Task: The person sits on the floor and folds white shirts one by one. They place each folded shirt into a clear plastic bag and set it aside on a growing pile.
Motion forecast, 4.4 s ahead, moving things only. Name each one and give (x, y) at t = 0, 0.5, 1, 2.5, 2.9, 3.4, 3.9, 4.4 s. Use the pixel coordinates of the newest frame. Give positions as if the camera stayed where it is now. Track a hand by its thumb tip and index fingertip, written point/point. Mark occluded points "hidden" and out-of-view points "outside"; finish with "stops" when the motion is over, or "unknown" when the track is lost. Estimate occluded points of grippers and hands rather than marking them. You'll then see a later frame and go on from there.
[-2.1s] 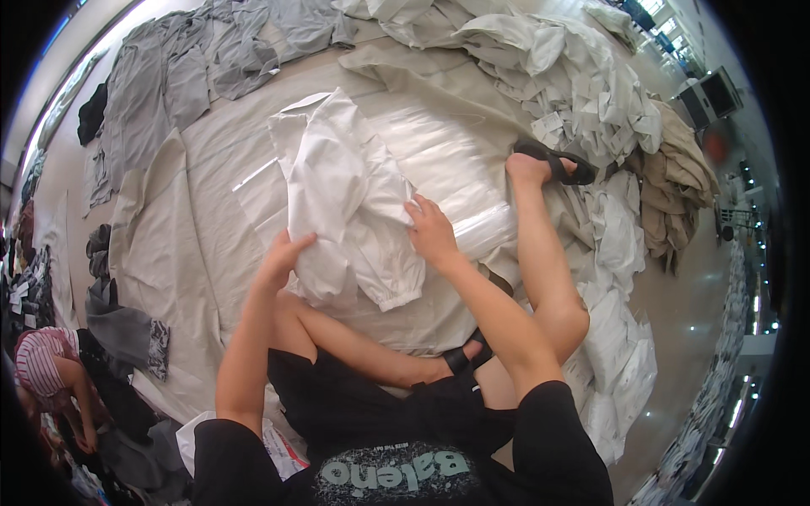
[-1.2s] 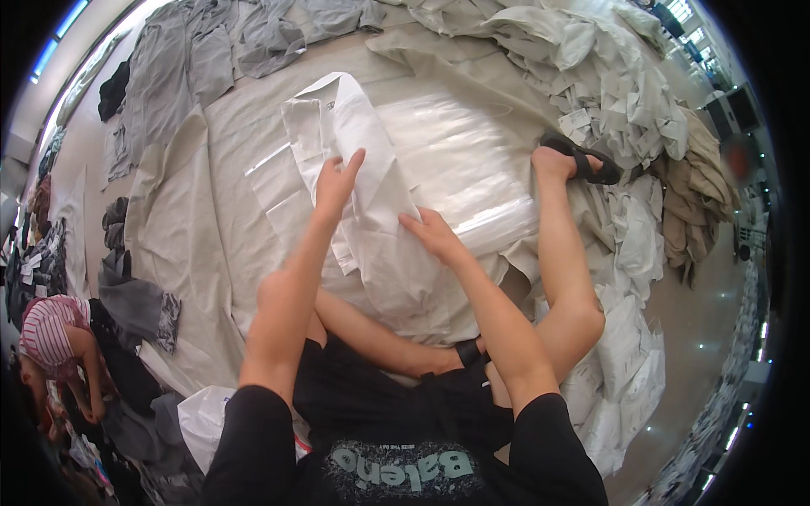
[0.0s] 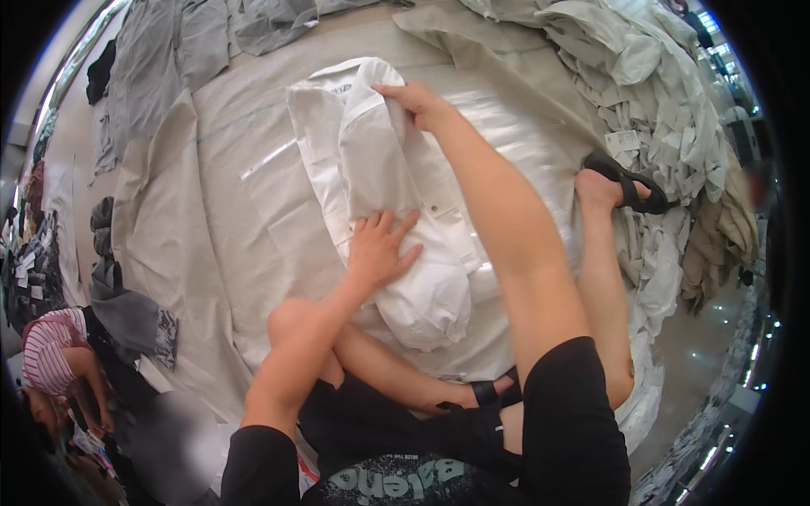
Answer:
white collared shirt: (386, 202) (404, 272) (394, 277) (408, 272) (415, 275) (412, 262) (414, 257) (414, 269)
left hand: (419, 247)/(418, 214) (392, 255)/(393, 229) (314, 241)/(343, 246) (363, 259)/(364, 256) (370, 256)/(396, 240) (378, 247)/(339, 242) (392, 253)/(356, 247) (393, 270)/(359, 245)
right hand: (372, 82)/(376, 92) (487, 287)/(469, 291) (421, 245)/(417, 212) (424, 249)/(420, 246) (407, 273)/(397, 268) (405, 256)/(414, 241) (445, 250)/(475, 216) (445, 264)/(450, 249)

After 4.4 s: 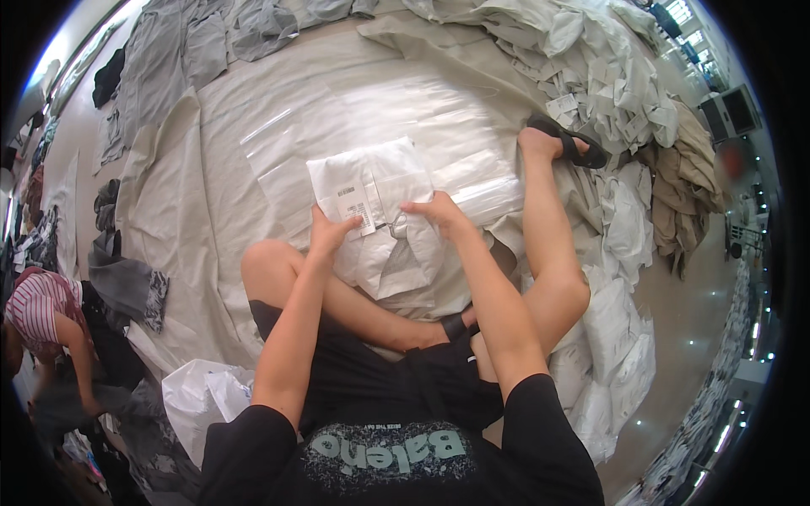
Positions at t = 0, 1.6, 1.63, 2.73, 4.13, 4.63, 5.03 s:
white collared shirt: (377, 215) (528, 211) (531, 213) (437, 244) (406, 286) (388, 293) (385, 244)
clear plastic bag: hidden (331, 185) (331, 185) (335, 155) (357, 163) (346, 177) (358, 185)
left hand: (359, 216)/(331, 200) (379, 267)/(394, 235) (379, 265)/(393, 232) (386, 222)/(392, 202) (303, 185)/(303, 185) (299, 223)/(305, 207) (345, 242)/(353, 229)
right hand: (402, 206)/(408, 199) (491, 221)/(486, 211) (487, 227)/(483, 216) (448, 249)/(438, 221) (418, 305)/(406, 274) (401, 309)/(388, 281) (391, 257)/(403, 250)

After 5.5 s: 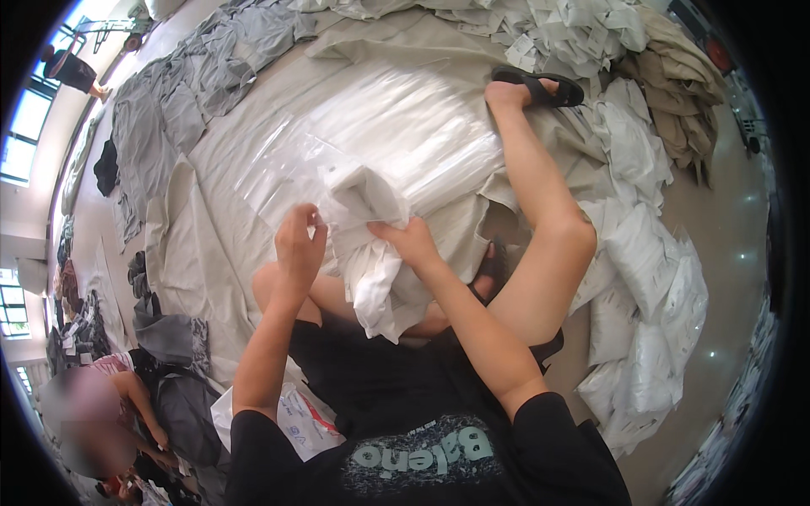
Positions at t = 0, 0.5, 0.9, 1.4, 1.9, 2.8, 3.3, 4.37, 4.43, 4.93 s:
white collared shirt: (373, 234) (367, 216) (369, 202) (370, 172) (375, 184) (378, 208) (385, 211) (328, 196) (324, 196) (393, 215)
clear plastic bag: (327, 183) (343, 178) (346, 179) (361, 177) (370, 185) (373, 207) (381, 204) (329, 191) (324, 192) (393, 211)
left hand: (323, 223)/(318, 214) (330, 245)/(325, 240) (349, 257)/(342, 253) (370, 241)/(365, 222) (380, 242)/(375, 234) (374, 261)/(373, 256) (363, 261)/(364, 259) (219, 191)/(224, 190) (195, 191)/(198, 191) (382, 296)/(365, 276)
right hand: (374, 226)/(376, 218) (372, 205)/(373, 201) (379, 197)/(388, 189) (372, 192)/(401, 158) (408, 195)/(402, 172) (388, 222)/(405, 183) (447, 202)/(442, 193) (432, 119)/(434, 122) (440, 122)/(442, 127) (438, 121)/(445, 127)

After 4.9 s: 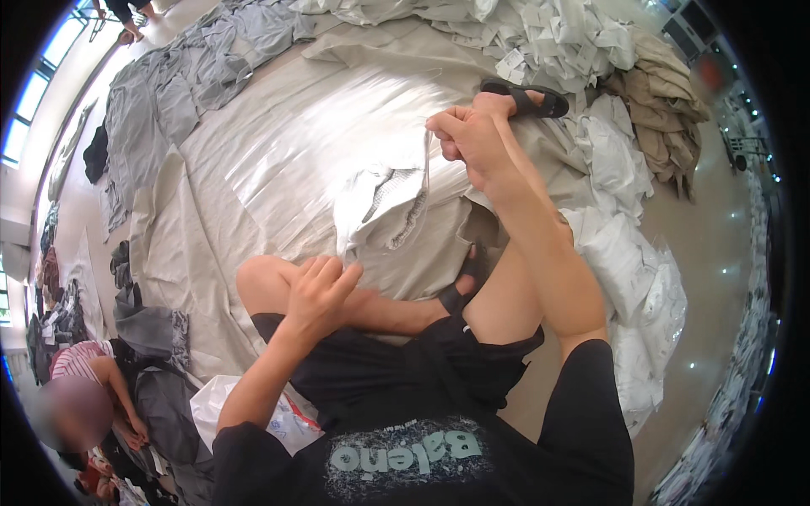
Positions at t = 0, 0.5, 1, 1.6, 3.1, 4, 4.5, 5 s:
white collared shirt: (382, 209) (351, 177) (338, 174) (334, 159) (370, 193) (350, 204) (470, 109) (654, 319)
clear plastic bag: (382, 205) (350, 174) (338, 171) (334, 156) (370, 193) (350, 204) (470, 109) (654, 319)
left hand: (367, 287)/(352, 266) (271, 185)/(260, 186) (295, 178)/(276, 150) (402, 123)/(406, 110) (334, 269)/(335, 259) (308, 172)/(315, 175) (296, 163)/(298, 160) (355, 211)/(361, 191)
right hand: (430, 123)/(436, 129) (441, 134)/(446, 126) (410, 135)/(413, 132) (422, 121)/(415, 117) (414, 158)/(417, 139) (379, 159)/(402, 152) (531, 84)/(515, 80) (605, 284)/(608, 279)

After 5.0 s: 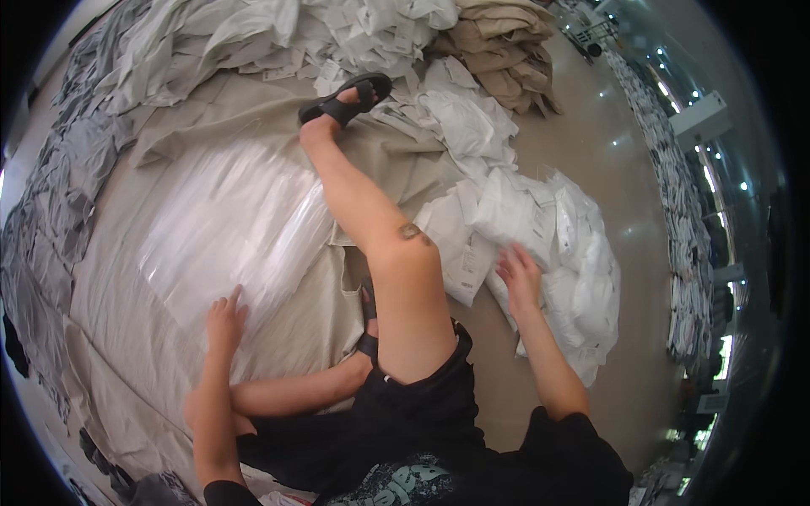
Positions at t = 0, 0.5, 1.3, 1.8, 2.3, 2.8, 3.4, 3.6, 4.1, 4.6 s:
white collared shirt: (468, 123) (472, 115) (331, 88) (261, 41) (65, 68) (236, 392) (236, 375) (228, 380) (214, 361) (126, 345)
left hand: (243, 307)/(237, 285) (251, 340)/(242, 319) (304, 191)/(245, 173) (206, 63)/(198, 64) unknown
right hand: (510, 250)/(510, 241) (504, 121)/(510, 120) unknown

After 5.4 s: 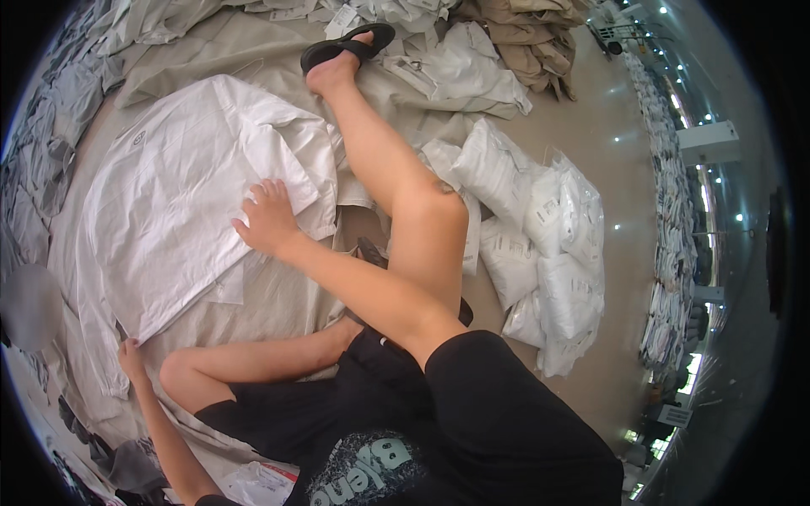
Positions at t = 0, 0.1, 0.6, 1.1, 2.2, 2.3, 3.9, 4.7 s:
white collared shirt: (196, 202) (210, 198) (208, 207) (196, 215) (188, 200) (185, 201) (215, 189) (185, 226)
left hand: (133, 336)/(128, 337) (125, 325)/(125, 330) (148, 331)/(153, 331) (152, 318)/(140, 298) (143, 283)/(137, 271) (143, 271)/(137, 258) (214, 222)/(194, 201) (179, 253)/(168, 248)
right hand: (241, 229)/(242, 200) (242, 228)/(241, 201) (180, 228)/(165, 209) (157, 247)/(148, 222) (186, 207)/(192, 185) (194, 205)/(202, 186) (304, 163)/(315, 143) (243, 245)/(232, 200)

